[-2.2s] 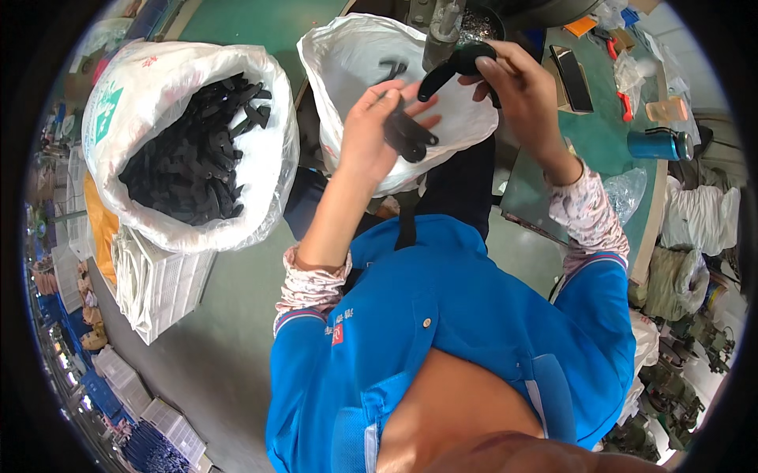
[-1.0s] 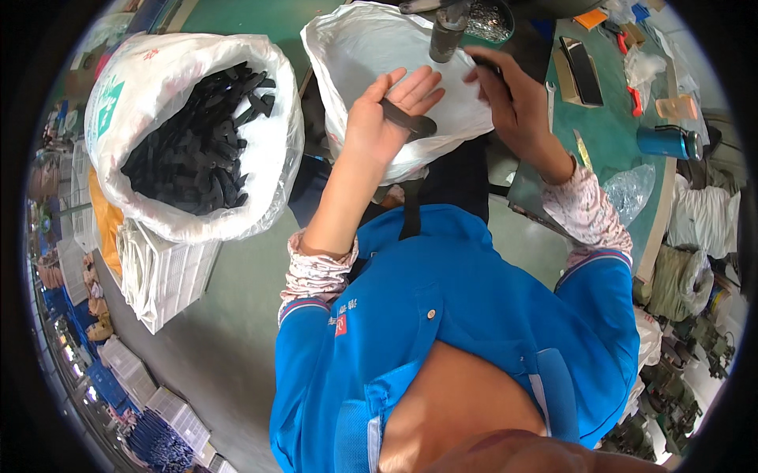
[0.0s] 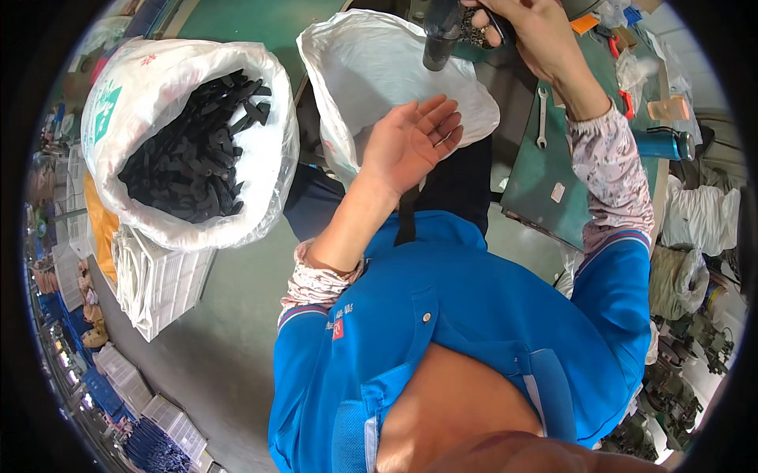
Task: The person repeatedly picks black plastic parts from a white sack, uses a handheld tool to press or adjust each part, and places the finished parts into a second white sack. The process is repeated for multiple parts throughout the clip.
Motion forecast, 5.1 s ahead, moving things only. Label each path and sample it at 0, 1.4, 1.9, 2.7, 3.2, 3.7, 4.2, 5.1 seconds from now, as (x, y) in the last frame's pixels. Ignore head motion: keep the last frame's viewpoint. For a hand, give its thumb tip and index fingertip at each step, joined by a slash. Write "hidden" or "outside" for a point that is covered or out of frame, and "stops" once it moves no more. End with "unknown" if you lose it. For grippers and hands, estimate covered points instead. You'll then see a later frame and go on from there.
handful of black plastic parts: hidden hidden hidden hidden hidden (193, 146) (218, 148) (349, 89)
left hand: (415, 105)/(443, 100) (209, 118)/(213, 72) (214, 110)/(220, 68) (207, 139)/(224, 109) (222, 156)/(231, 132) (181, 131)/(175, 129) (201, 158)/(193, 133) (336, 80)/(349, 67)
right hand: outside (434, 152)/(431, 129) (420, 170)/(411, 156) (406, 187)/(393, 173) (408, 190)/(395, 176) (403, 193)/(386, 180) (378, 163)/(369, 152) (457, 138)/(460, 130)

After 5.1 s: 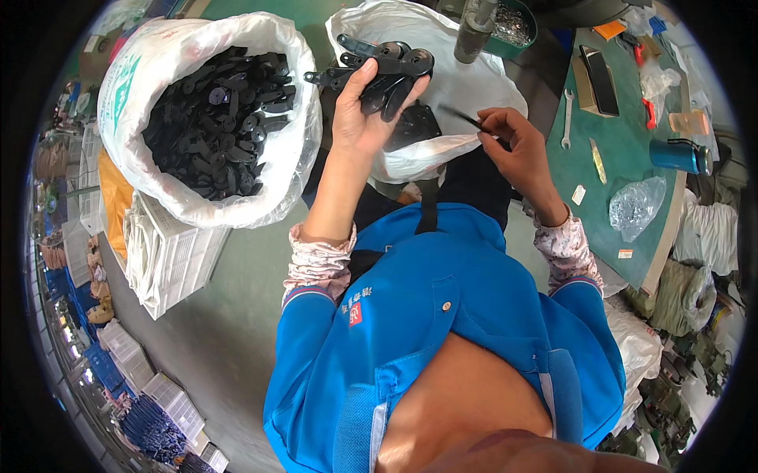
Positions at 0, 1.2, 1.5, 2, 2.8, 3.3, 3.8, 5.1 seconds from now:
handful of black plastic parts: (379, 73) (410, 67) (401, 67) (406, 75) (419, 73) (414, 73) (416, 71) (419, 90)
black plastic lever part: (478, 125) (532, 18) (500, 28) hidden hidden hidden hidden hidden
black plastic lever part: hidden hidden hidden (514, 80) (507, 79) (527, 18) hidden hidden
left hand: (366, 63)/(380, 52) (400, 54)/(419, 52) (389, 52)/(407, 50) (392, 57)/(418, 53) (417, 62)/(441, 62) (406, 59)/(423, 55) (416, 62)/(440, 65) (424, 80)/(441, 80)
right hand: (485, 131)/(487, 124) outside (504, 17)/(487, 7) (520, 64)/(508, 49) (497, 66)/(488, 39) outside (459, 123)/(431, 111) outside

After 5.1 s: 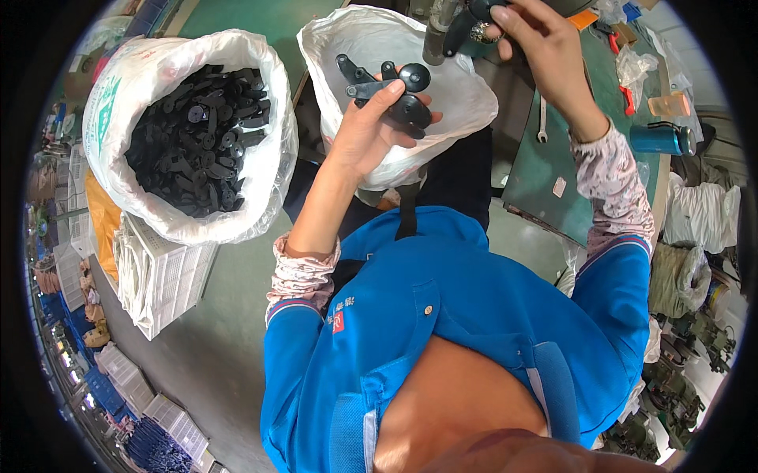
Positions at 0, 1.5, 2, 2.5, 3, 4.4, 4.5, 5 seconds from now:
handful of black plastic parts: (391, 95) (395, 100) (383, 88) (393, 96) (425, 114) hidden hidden hidden
black plastic lever part: hidden (462, 36) (476, 17) hidden hidden hidden hidden hidden
black plastic lever part: hidden hidden hidden hidden hidden (441, 119) (434, 128) (442, 138)
left hand: (395, 84)/(413, 83) (396, 81)/(418, 85) (391, 78)/(391, 80) (376, 74)/(396, 84) (416, 87)/(435, 90) (270, 134)/(254, 94) (256, 148)/(245, 100) (247, 121)/(253, 67)
right hand: outside (493, 32)/(484, 6) outside (474, 67)/(478, 54) (463, 63)/(457, 34) (461, 140)/(460, 124) (455, 149)/(452, 132) (462, 161)/(462, 145)

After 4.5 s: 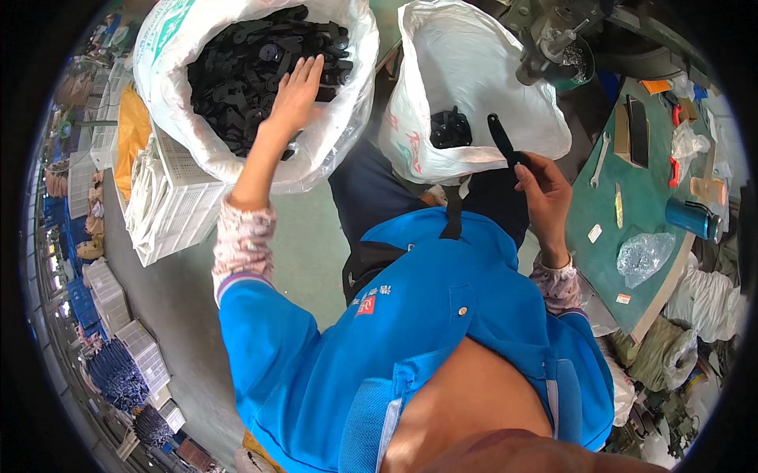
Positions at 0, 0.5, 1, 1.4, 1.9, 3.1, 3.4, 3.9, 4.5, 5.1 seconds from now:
black plastic lever part: (505, 143) (508, 155) (501, 151) (502, 151) (497, 158) (363, 96) (396, 93) (583, 83) (580, 45) hidden
handful of black plastic parts: hidden hidden (331, 82) (332, 98) (301, 71) (293, 95) (319, 94) (420, 68) (442, 56) (462, 67)
left hand: (316, 106)/(321, 55) (314, 77)/(334, 27) (317, 96)/(335, 61) (321, 111)/(325, 88) (308, 89)/(297, 70) (274, 78)/(287, 58) (299, 80)/(319, 57) (392, 36)/(432, 31) (412, 19)/(444, 21) (437, 31)/(465, 38)
right hand: (518, 169)/(520, 152) (521, 182)/(524, 167) (514, 177)/(517, 161) (514, 177)/(517, 162) (516, 174)/(519, 161) (365, 80)/(353, 87) (394, 74)/(385, 77) (584, 69)/(574, 50) (572, 70)/(561, 54) (491, 172)/(493, 146)

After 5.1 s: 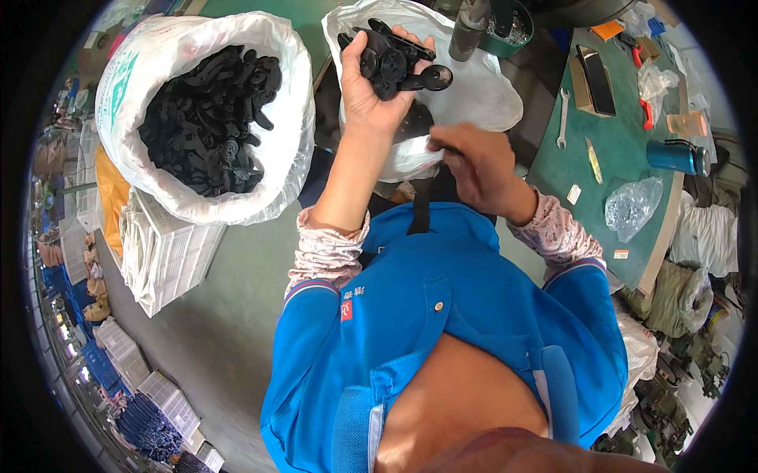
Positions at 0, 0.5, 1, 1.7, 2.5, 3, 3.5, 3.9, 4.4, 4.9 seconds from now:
handful of black plastic parts: (391, 61) (406, 71) (395, 72) (412, 88) (421, 96) (433, 101) (453, 126) (393, 84) (404, 79) (404, 77)
black plastic lever part: hidden (480, 113) (529, 25) hidden hidden hidden hidden hidden hidden hidden
black plastic lever part: hidden hidden hidden (473, 67) (491, 65) (532, 17) hidden hidden hidden hidden
black plastic lever part: hidden hidden hidden hidden hidden hidden (476, 72) (460, 124) (536, 36) (502, 26)
left hand: (357, 34)/(388, 32) (374, 42)/(425, 39) (393, 53)/(416, 47) (439, 85)/(440, 49) (447, 109)/(453, 70) (456, 124)/(468, 81) (463, 153)/(480, 121) (411, 74)/(391, 41) (422, 83)/(416, 59) (425, 78)/(422, 65)
right hand: (437, 159)/(429, 133) (469, 125)/(456, 109) outside (469, 65)/(462, 48) (492, 61)/(475, 42) outside (492, 51)/(474, 53) (466, 108)/(447, 107) outside (498, 13)/(482, 10)

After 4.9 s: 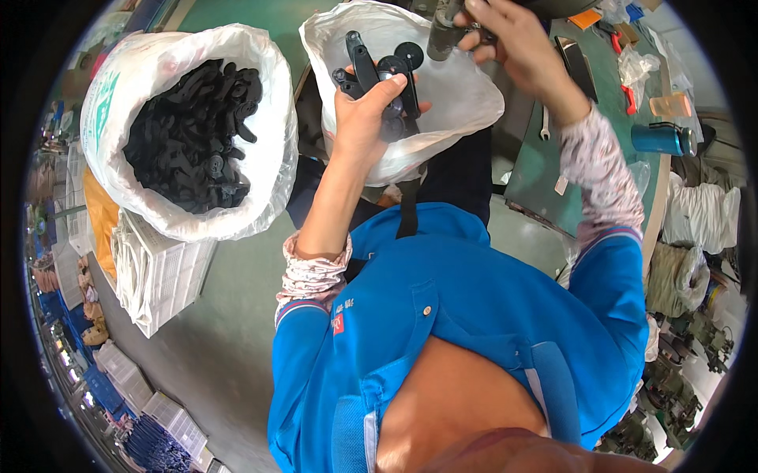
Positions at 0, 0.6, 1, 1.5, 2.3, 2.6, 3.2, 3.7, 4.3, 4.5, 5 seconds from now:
handful of black plastic parts: (381, 80) (389, 90) (381, 81) (384, 79) (372, 83) (382, 76) (362, 78) (390, 74) hidden hidden hidden
black plastic lever part: hidden (442, 76) (483, 22) (471, 18) hidden hidden hidden hidden hidden hidden hidden
black plastic lever part: hidden hidden hidden hidden (460, 110) (447, 117) (490, 16) hidden hidden hidden hidden
black plastic lever part: hidden hidden hidden hidden hidden hidden hidden (436, 81) (491, 16) (505, 16) (470, 4)
left hand: (402, 79)/(398, 66) (413, 78)/(420, 71) (396, 72)/(400, 63) (377, 65)/(395, 63) (340, 64)/(373, 63) (359, 63)/(391, 56) (338, 66)/(361, 58) (369, 67)/(393, 63) (416, 81)/(449, 84) (422, 90)/(443, 88) (378, 89)/(393, 81)
right hand: (471, 8)/(455, 7) (453, 83)/(438, 63) (498, 29)/(486, 9) (470, 26)/(453, 21) (468, 91)/(444, 82) (450, 96)/(433, 96) outside (456, 68)/(454, 60) outside outside (500, 9)/(484, 2)

